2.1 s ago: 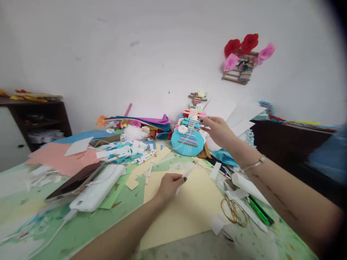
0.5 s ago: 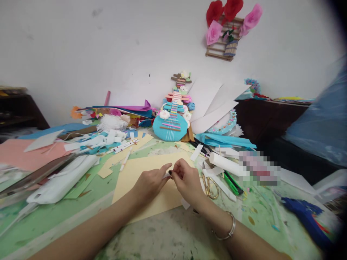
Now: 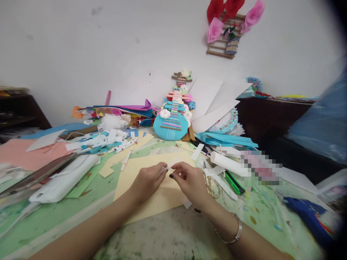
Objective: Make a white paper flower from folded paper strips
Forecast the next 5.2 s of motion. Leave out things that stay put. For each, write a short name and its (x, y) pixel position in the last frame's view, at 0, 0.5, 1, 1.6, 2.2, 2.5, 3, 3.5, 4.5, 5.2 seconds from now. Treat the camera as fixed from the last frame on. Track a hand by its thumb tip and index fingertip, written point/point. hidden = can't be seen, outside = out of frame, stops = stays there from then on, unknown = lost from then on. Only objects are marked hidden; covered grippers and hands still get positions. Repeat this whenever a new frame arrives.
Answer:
right hand: (173, 174)/(171, 171) (173, 171)/(172, 175) (170, 172)/(168, 183) (172, 174)/(171, 184) (174, 178)/(175, 186) (173, 178)/(174, 186) (174, 178)/(174, 186) (175, 179)/(181, 187) (176, 180)/(183, 187) (173, 175)/(169, 184)

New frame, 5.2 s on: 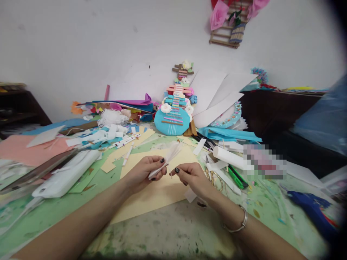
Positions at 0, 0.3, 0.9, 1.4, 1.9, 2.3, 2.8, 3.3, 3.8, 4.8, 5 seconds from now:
folded white paper strips: (164, 164) (171, 185) (168, 180) (169, 169) (172, 187) (172, 185) (168, 167) (170, 167) (171, 167) (173, 166) (170, 164)
thin pink string: (169, 169) (171, 188) (171, 179) (171, 171) (174, 182) (173, 176) (171, 169) (172, 168) hidden hidden hidden
left hand: (167, 161)/(165, 167) (172, 184)/(172, 189) (177, 176)/(172, 181) (171, 166)/(169, 172) (173, 186)/(169, 188) (177, 181)/(171, 186) (171, 165)/(171, 169) (173, 164)/(171, 167) (175, 166)/(172, 169) (173, 167)/(171, 169) (174, 168)/(174, 167)
right hand: (176, 170)/(172, 179) (176, 180)/(177, 184) (179, 178)/(177, 187) (177, 176)/(183, 189) (178, 177)/(178, 181) (178, 177)/(176, 184) (177, 171)/(174, 178) (174, 170)/(170, 179) (174, 171)/(174, 181) (178, 167)/(176, 174) (176, 168)/(175, 175)

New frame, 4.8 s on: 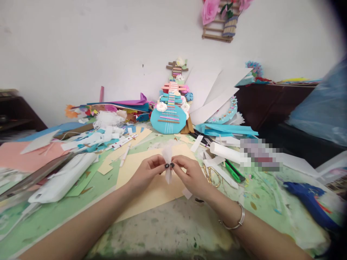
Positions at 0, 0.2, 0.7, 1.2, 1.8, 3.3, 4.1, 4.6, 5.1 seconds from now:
folded white paper strips: (169, 165) (166, 162) (166, 161) (166, 162) (163, 170) (171, 184) (171, 187) (168, 187) (165, 187)
left hand: (169, 165)/(167, 167) (170, 166)/(170, 165) (165, 162)/(162, 155) (163, 163)/(163, 157) (167, 180)/(172, 162) (170, 183)/(174, 183) (168, 177)/(169, 179) (170, 178)/(169, 179) (168, 178)/(166, 181)
right hand: (174, 165)/(172, 172) (172, 166)/(171, 173) (178, 165)/(176, 169) (178, 165)/(176, 170) (176, 171)/(174, 176) (173, 182)/(167, 181) (174, 177)/(169, 178) (172, 177)/(169, 177) (172, 175)/(167, 175)

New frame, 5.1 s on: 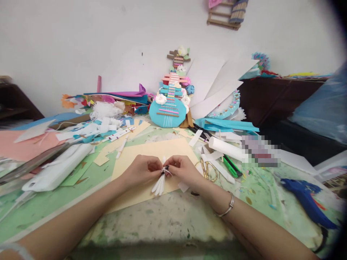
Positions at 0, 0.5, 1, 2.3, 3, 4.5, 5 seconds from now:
folded white paper strips: (162, 180) (168, 181) (167, 182) (167, 181) (166, 183) (169, 172) (169, 170)
thin pink string: (166, 171) (168, 172) (157, 170) (160, 164) (164, 170) (167, 166) (166, 164)
left hand: (165, 171)/(163, 174) (163, 171)/(163, 172) (165, 171)/(163, 166) (165, 170)/(165, 167) (167, 172)/(170, 168) (165, 166)/(165, 169) (160, 165)/(162, 169)
right hand: (168, 168)/(164, 168) (168, 168)/(164, 167) (165, 169)/(163, 168) (163, 168)/(165, 171) (165, 172)/(163, 173) (175, 165)/(172, 161) (175, 164)/(172, 159)

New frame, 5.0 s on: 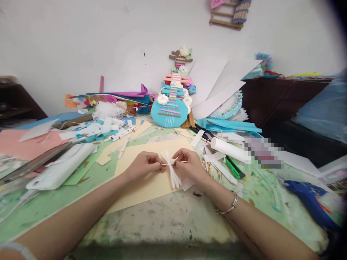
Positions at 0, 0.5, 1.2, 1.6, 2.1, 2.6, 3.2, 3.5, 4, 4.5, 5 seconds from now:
folded white paper strips: (171, 170) (167, 170) (167, 171) (169, 169) (169, 173) (167, 177) (168, 176) (169, 175) (168, 175) (170, 177) (168, 180)
left hand: (162, 166)/(164, 169) (160, 167)/(157, 169) (161, 166)/(156, 168) (162, 165)/(156, 167) (163, 165)/(158, 167) (162, 168)/(156, 168) (164, 169)/(155, 170) (163, 170)/(155, 171) (164, 166)/(159, 168) (166, 165)/(166, 167) (171, 170)/(169, 162)
right hand: (177, 164)/(174, 159) (175, 164)/(173, 159) (175, 165)/(173, 160) (177, 163)/(176, 167) (172, 163)/(174, 166) (171, 161)/(177, 164) (171, 162)/(179, 164) (172, 163)/(179, 164) (170, 161)/(173, 166) (170, 162)/(167, 164) (168, 166)/(172, 165)

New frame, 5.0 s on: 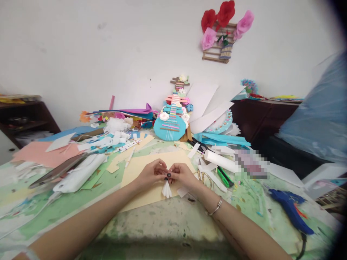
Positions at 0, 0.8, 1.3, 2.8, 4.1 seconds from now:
folded white paper strips: (167, 186) (167, 184) (165, 183) (169, 179) (170, 173)
left hand: (169, 178)/(168, 170) (168, 179)/(166, 182) (165, 176)/(168, 175) (167, 172)/(166, 171) (165, 169)/(162, 169)
right hand: (167, 174)/(170, 173) (169, 177)/(170, 174) (172, 175)/(168, 176) (170, 170)/(171, 170) (175, 171)/(174, 171)

